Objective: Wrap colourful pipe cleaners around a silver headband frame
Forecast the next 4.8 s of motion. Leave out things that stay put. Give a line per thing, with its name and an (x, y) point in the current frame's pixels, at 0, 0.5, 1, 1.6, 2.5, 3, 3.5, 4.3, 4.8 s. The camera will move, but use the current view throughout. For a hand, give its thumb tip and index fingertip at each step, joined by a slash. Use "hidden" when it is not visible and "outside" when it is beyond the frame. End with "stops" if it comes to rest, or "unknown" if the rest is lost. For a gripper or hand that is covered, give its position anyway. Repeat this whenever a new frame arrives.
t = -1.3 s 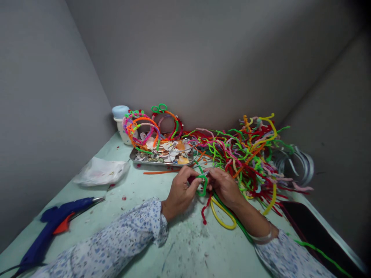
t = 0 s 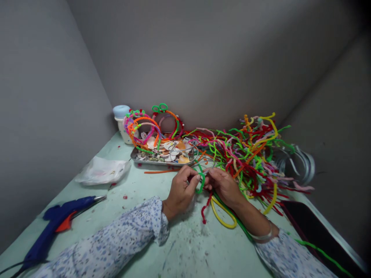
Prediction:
green pipe cleaner: (202, 183) (199, 178) (195, 173) (191, 174) (194, 183) (193, 186) (198, 173) (223, 192) (183, 208)
silver headband frame: (205, 171) (200, 163) (199, 160) (196, 152) (199, 153) (203, 156) (203, 158) (206, 162) (207, 168)
left hand: (198, 175)/(199, 180) (195, 172)/(197, 173) (190, 167)/(191, 167) (182, 159)/(183, 161) (185, 159)/(187, 163) (191, 163)/(191, 161) (199, 169)/(199, 164) (199, 169)/(200, 166) (200, 172)/(200, 173)
right hand: (209, 170)/(204, 176) (196, 190)/(195, 191) (197, 190)/(193, 186) (203, 175)/(201, 167) (211, 169)/(213, 159) (215, 164)/(214, 160) (200, 185)/(200, 178) (207, 181)/(201, 170) (218, 164)/(208, 170)

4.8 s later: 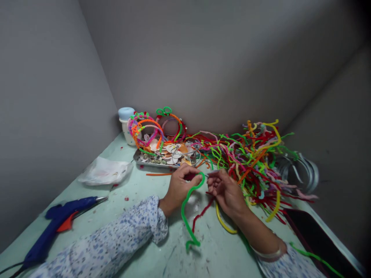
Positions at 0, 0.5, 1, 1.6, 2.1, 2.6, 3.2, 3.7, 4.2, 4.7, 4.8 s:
green pipe cleaner: (184, 212) (192, 210) (196, 219) (199, 221) (201, 218) (199, 213) (202, 216) (227, 204) (234, 186) (220, 146) (230, 185)

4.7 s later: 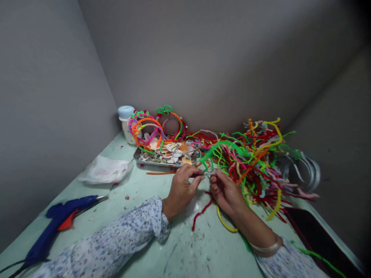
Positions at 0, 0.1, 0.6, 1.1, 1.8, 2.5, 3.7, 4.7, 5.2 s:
green pipe cleaner: (221, 144) (231, 184) (202, 145) (210, 148) (208, 154) (207, 172) (210, 180) stops
left hand: (202, 176)/(204, 175) (202, 176)/(204, 174) (202, 177)/(204, 178) (203, 178)/(205, 178) (203, 178)/(206, 181) (201, 173)/(203, 175) (204, 174)/(205, 178) (205, 176)/(205, 184) (205, 176)/(205, 182)
right hand: (217, 169)/(217, 175) (216, 169)/(218, 176) (217, 169)/(216, 175) (217, 169)/(216, 174) (219, 169)/(214, 170) (209, 175)/(206, 178) (216, 173)/(208, 175) (215, 173)/(211, 179) (217, 172)/(212, 178)

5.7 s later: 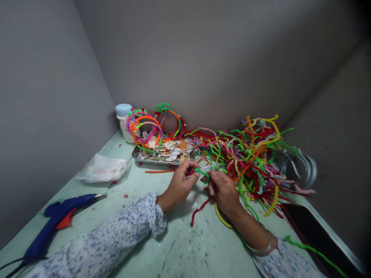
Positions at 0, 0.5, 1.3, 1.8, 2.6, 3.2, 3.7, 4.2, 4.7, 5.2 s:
green pipe cleaner: (205, 175) (208, 178) (207, 178) (207, 177) (207, 175) (206, 165) (208, 158) (216, 156) (227, 163) (229, 168)
silver headband frame: (207, 170) (211, 170) (208, 171) (208, 172) (207, 172) (201, 167) (200, 165) (201, 168) stops
left hand: (199, 173)/(199, 169) (196, 173)/(198, 172) (198, 173)/(199, 172) (198, 172)/(197, 170) (201, 174)/(198, 174) (198, 163)/(192, 164) (195, 162)/(197, 161) (196, 165)/(195, 164) (202, 173)/(202, 174) (200, 175)/(203, 178)
right hand: (212, 171)/(206, 180) (223, 167)/(224, 164) (217, 168)/(214, 171) (216, 169)/(214, 172) (216, 169)/(213, 172) (214, 174)/(217, 163) (210, 175)/(211, 172) (203, 188)/(201, 185) (209, 178)/(209, 171) (208, 178)/(207, 173)

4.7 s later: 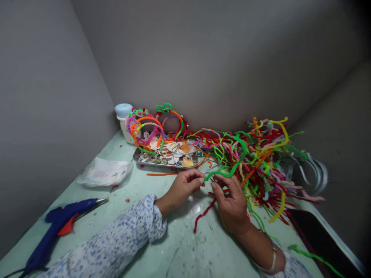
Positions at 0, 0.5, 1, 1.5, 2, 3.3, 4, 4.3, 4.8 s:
green pipe cleaner: (233, 170) (235, 176) (243, 189) (244, 190) (241, 188) (235, 182) (230, 175) (225, 173) (220, 170)
left hand: (207, 180)/(206, 180) (204, 182)/(207, 184) (205, 189)/(209, 191) (205, 191)/(210, 192) (204, 191)/(208, 194) (205, 189)/(204, 191) (202, 186)/(204, 186) stops
right hand: (213, 184)/(213, 176) (212, 184)/(211, 180) (214, 184)/(210, 184) (213, 184)/(210, 186) (212, 183)/(209, 186) (211, 181)/(214, 181) (210, 186)/(207, 181) stops

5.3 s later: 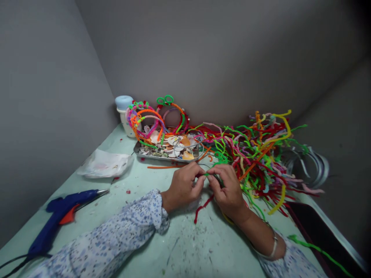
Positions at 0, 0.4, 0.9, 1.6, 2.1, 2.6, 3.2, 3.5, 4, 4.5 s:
green pipe cleaner: (216, 164) (215, 165) (214, 166) (213, 166) (213, 166) (212, 165) (209, 165) (208, 169) stops
silver headband frame: (205, 166) (205, 166) (205, 166) (205, 166) (206, 167) (206, 166) (205, 165) (207, 165) (210, 164) (214, 166)
left hand: (203, 178)/(206, 179) (204, 178)/(206, 178) (203, 177)/(205, 177) (203, 178)/(205, 178) (202, 174)/(207, 171) (203, 173)/(206, 173) (201, 167)/(204, 168) (200, 168)/(203, 169) (200, 167)/(203, 168) (202, 169)/(205, 171)
right hand: (211, 177)/(207, 173) (211, 176)/(207, 174) (212, 176)/(208, 172) (211, 176)/(207, 176) (216, 173)/(212, 166) (215, 172)/(211, 168) (208, 175)/(207, 167) (207, 176)/(206, 170) (204, 179)/(204, 170) (204, 183)/(204, 175)

